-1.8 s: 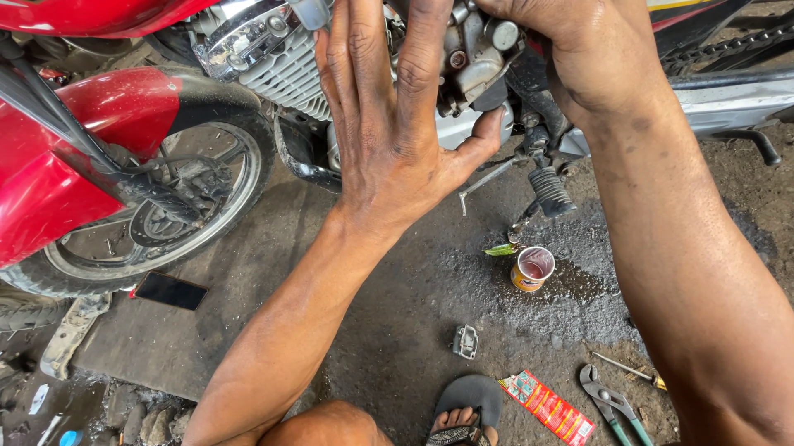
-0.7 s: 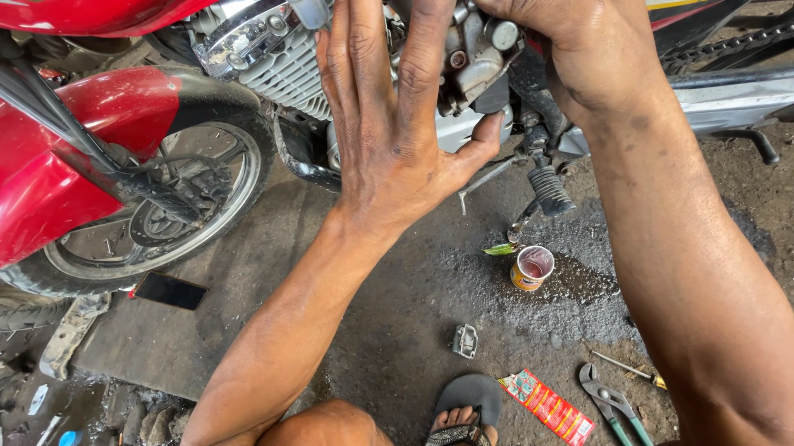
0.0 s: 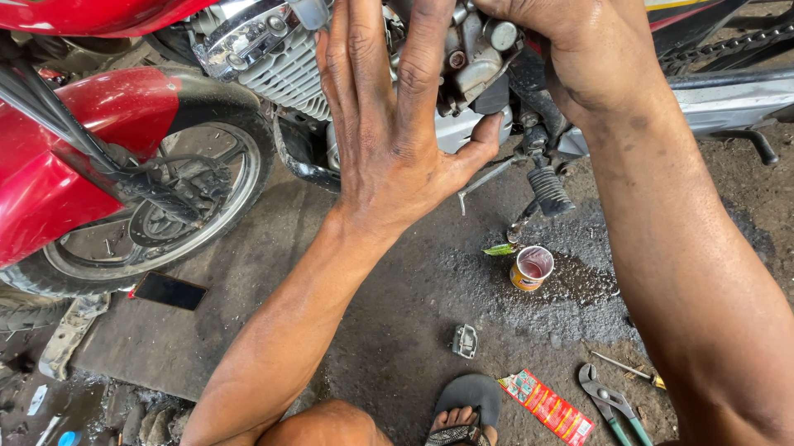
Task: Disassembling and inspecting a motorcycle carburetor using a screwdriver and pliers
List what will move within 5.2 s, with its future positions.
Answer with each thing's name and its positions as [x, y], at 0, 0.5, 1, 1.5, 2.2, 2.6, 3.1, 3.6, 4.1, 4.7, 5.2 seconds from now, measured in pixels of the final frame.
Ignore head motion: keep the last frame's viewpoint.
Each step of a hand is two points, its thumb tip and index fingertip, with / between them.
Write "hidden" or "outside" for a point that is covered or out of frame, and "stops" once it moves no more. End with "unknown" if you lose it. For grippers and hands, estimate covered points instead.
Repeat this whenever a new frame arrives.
metal carburetor with black cap: [464, 46] [464, 46] [464, 46] [464, 46] [451, 35] [447, 35] [453, 39] [458, 24] [502, 19] [521, 14] [525, 40]
orange and white fuel filter on black hose: hidden hidden hidden hidden hidden hidden hidden [376, 0] [382, 7] [380, 1] outside
left hand: [493, 106]/[431, 5] [495, 103]/[431, 4] [494, 105]/[430, 5] [498, 101]/[429, 3] outside/[303, 43] outside/[327, 27] outside [344, 19]/[387, 56] [423, 51]/[441, 60] [414, 21]/outside [412, 18]/[452, 46]

